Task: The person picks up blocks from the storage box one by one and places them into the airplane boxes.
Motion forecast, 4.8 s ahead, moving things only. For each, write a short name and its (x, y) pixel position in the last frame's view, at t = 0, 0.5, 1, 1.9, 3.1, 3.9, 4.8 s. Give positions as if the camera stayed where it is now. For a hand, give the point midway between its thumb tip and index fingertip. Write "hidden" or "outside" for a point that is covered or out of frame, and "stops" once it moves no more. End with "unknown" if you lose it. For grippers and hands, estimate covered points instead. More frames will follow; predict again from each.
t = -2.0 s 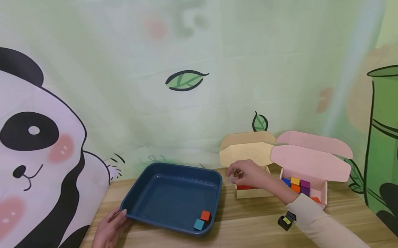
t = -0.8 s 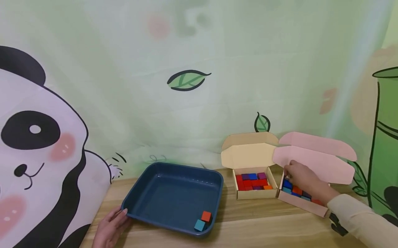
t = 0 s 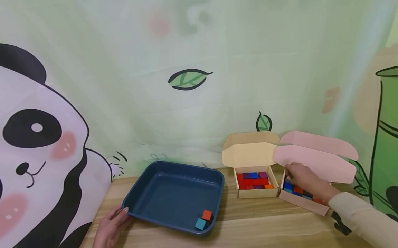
orange block: (207, 216) (207, 216) (207, 216) (209, 216) (206, 197) (220, 177) (270, 170)
right hand: (278, 174) (274, 168) (234, 171) (199, 209) (203, 194) (217, 176) (262, 169)

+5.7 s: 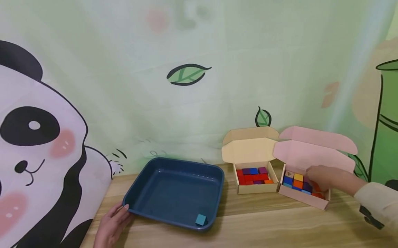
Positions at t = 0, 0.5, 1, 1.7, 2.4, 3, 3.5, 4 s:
orange block: (301, 181) (317, 189) (320, 191) stops
teal block: (201, 220) (201, 220) (201, 220) (201, 220) (197, 221) (189, 206) (182, 194) (194, 180)

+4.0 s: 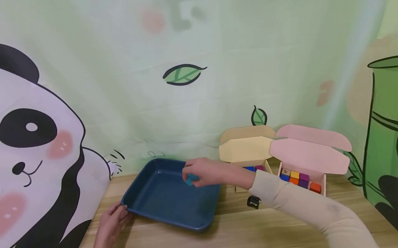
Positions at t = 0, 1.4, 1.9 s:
teal block: (192, 179) (306, 171) hidden
right hand: (189, 179) (290, 170) (297, 174)

